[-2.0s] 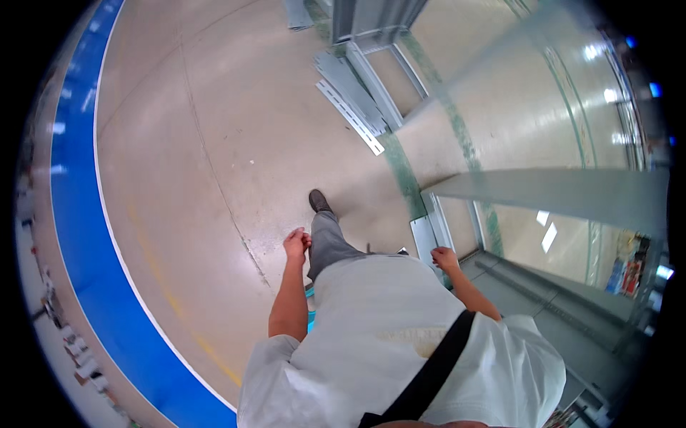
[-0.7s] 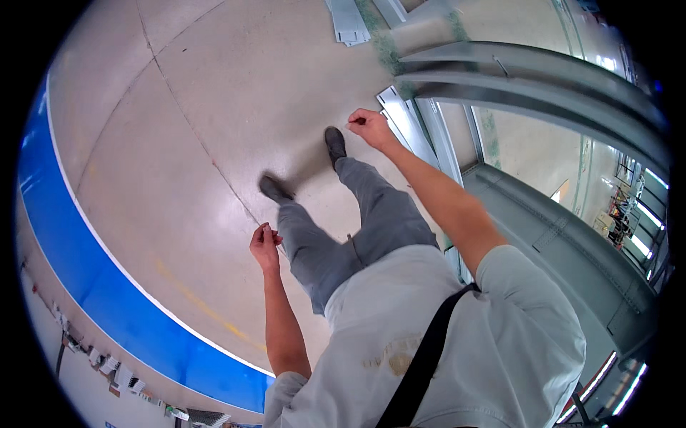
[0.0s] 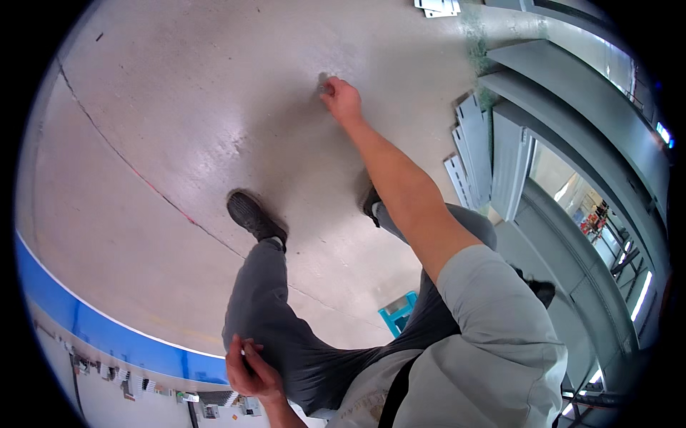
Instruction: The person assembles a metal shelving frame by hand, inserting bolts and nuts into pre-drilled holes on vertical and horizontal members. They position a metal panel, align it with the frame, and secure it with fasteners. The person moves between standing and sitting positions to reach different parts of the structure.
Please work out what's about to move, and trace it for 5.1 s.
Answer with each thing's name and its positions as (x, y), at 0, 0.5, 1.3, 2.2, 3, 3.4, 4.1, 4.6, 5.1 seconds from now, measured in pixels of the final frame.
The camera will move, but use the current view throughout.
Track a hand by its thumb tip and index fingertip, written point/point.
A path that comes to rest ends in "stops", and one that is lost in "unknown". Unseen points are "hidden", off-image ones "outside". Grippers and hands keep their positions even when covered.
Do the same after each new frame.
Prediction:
small metal nut: (324, 86) (314, 30) hidden hidden hidden hidden hidden hidden hidden
small metal bolt: hidden hidden hidden hidden (550, 333) (540, 298) (544, 299) (546, 300) (566, 344)
left hand: (243, 346)/(235, 335) (247, 324)/(242, 313) outside/(584, 423) outside (551, 334)/(549, 331) (543, 296)/(540, 294) (537, 294)/(535, 292) (552, 298)/(549, 295) (566, 344)/(567, 341)
right hand: (323, 98)/(327, 89) (306, 38)/(311, 36) (511, 402)/(508, 404) (486, 371)/(483, 372) (538, 336)/(538, 334) (584, 349)/(585, 348) (599, 350)/(599, 351) stops

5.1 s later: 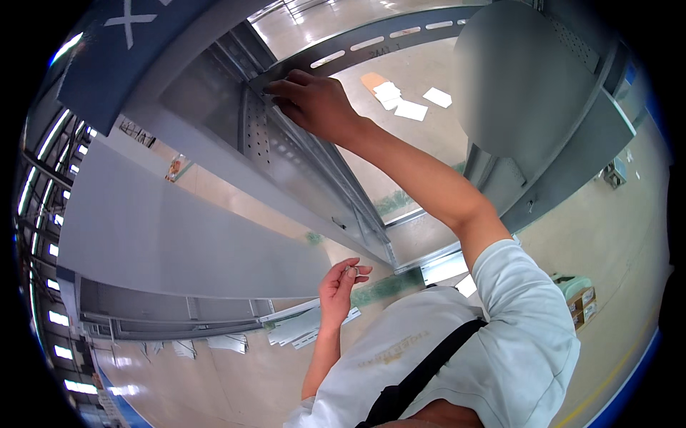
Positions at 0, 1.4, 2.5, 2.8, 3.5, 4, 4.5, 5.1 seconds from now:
small metal bolt: (352, 272) (343, 176) (349, 177) (320, 148) hidden hidden hidden hidden
left hand: (352, 270)/(357, 260) (334, 179)/(348, 161) (338, 179)/(353, 165) (317, 155)/(320, 142) (280, 100)/(266, 98) (265, 94)/(260, 94) (263, 99)/(256, 96) (262, 106)/(258, 104)
right hand: (283, 103)/(272, 92) (361, 181)/(349, 164) (365, 178)/(354, 165) (339, 129)/(327, 114) (259, 91)/(272, 82) (244, 95)/(250, 89) (244, 97)/(237, 88) (247, 96)/(239, 84)

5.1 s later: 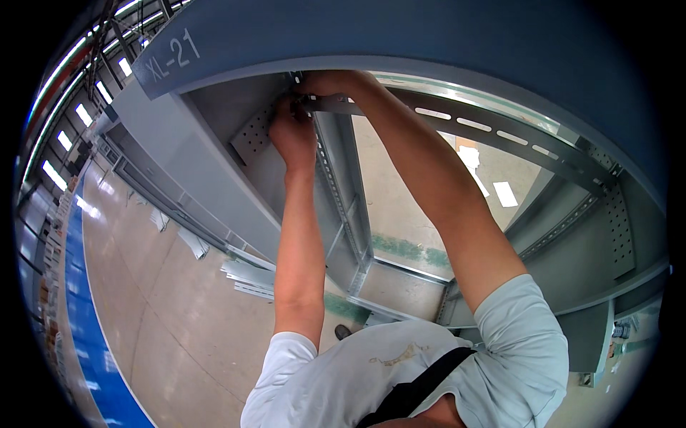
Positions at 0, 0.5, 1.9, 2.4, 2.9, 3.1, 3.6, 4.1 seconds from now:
left hand: (298, 103)/(298, 99) (301, 104)/(302, 95) (304, 98)/(303, 97) (306, 99)/(303, 93) (330, 176)/(324, 151) (326, 288)/(327, 274) (240, 369)/(238, 365) (171, 359)/(171, 352)
right hand: (298, 88)/(303, 74) (286, 84)/(291, 68) (278, 86)/(298, 77) (279, 85)/(304, 89) (295, 85)/(312, 79) (352, 53)/(344, 48) (225, 278)/(231, 283) (147, 300)/(150, 306)

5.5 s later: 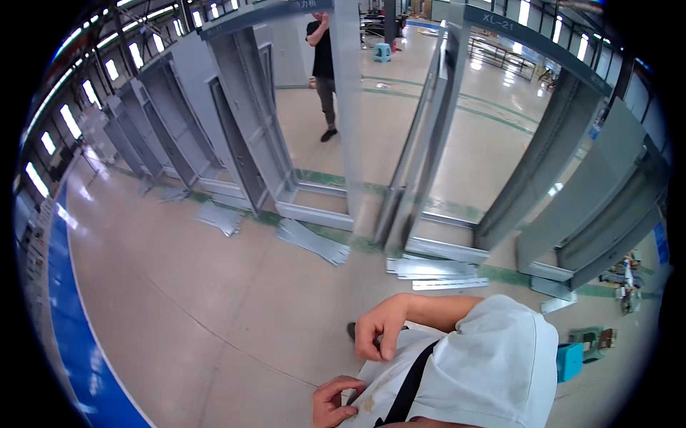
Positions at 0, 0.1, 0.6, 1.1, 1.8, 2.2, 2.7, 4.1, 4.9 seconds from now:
left hand: (358, 409)/(362, 383) (338, 398)/(345, 374) (314, 345)/(324, 331) (289, 358)/(290, 353) (309, 358)/(307, 348) (305, 367)/(306, 357) (314, 351)/(315, 339) (332, 349)/(329, 337) (488, 411)/(506, 414)
right hand: (392, 362)/(387, 360) (372, 341)/(371, 339) (335, 315)/(343, 313) (299, 333)/(311, 335) (346, 333)/(356, 337) (350, 338)/(360, 341) (355, 337)/(363, 342) (419, 341)/(422, 346) (455, 371)/(454, 376)

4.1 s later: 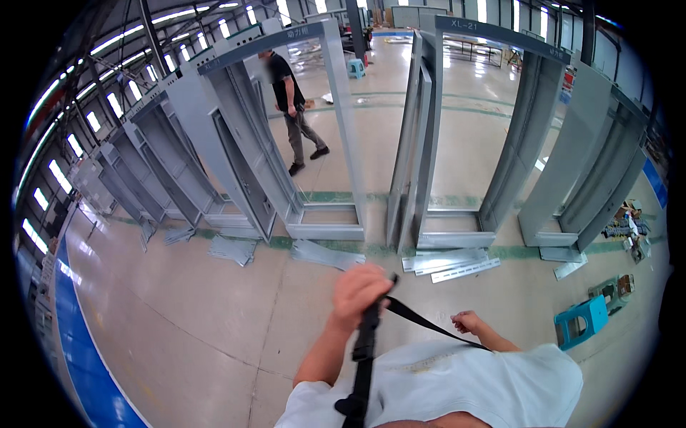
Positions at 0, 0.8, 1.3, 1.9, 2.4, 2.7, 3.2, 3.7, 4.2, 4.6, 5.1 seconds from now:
left hand: (396, 303)/(393, 289) (538, 343)/(555, 340) (522, 314)/(527, 310) (456, 276)/(453, 276) (547, 241)/(544, 243) (558, 232)/(556, 233) (579, 204)/(579, 207) (563, 205)/(562, 210) (580, 210)/(578, 216) (573, 225)/(573, 232) (580, 219)/(581, 222)
right hand: (451, 319)/(455, 323) (490, 343)/(490, 348) (494, 343)/(496, 348) (527, 328)/(526, 334) (578, 291)/(575, 293) (589, 271)/(585, 270) (606, 241)/(606, 242) (605, 210)/(605, 213) (613, 230)/(611, 235) (606, 222)/(608, 231) (612, 224)/(614, 226)

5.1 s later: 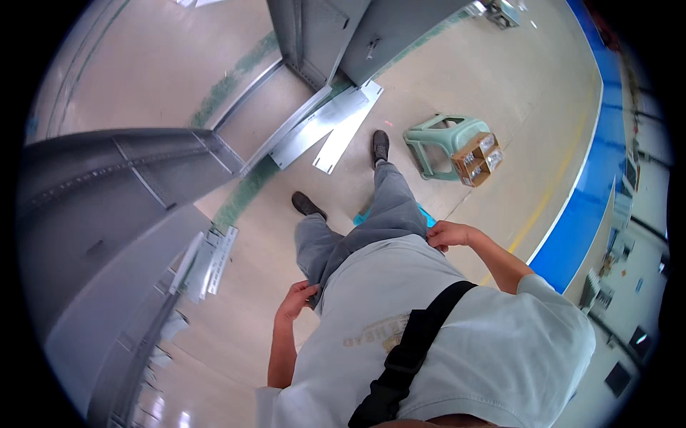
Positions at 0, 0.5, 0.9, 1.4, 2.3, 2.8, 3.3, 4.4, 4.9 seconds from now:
turquoise plastic stool: (364, 217) (364, 217) (380, 215) (344, 205) (350, 189) (341, 202) stops
long galvanized metal panel: (319, 127) (319, 127) (319, 127) (319, 127) (319, 127) (319, 127) (320, 127) (341, 146) (308, 151)
left hand: (317, 284)/(320, 290) (323, 249)/(313, 247) (318, 255)/(312, 254) (303, 243)/(297, 242) (272, 205)/(263, 202) (271, 203)/(265, 204) (271, 201)/(265, 201) (267, 201)/(261, 204) (264, 202)/(254, 199)
right hand: (430, 245)/(436, 247) (381, 227)/(374, 215) (408, 247)/(404, 236) (359, 239)/(356, 228) (328, 218)/(331, 212) (324, 146)/(327, 152) (320, 133)/(323, 138) (334, 154)/(335, 153) (314, 170)/(314, 164)

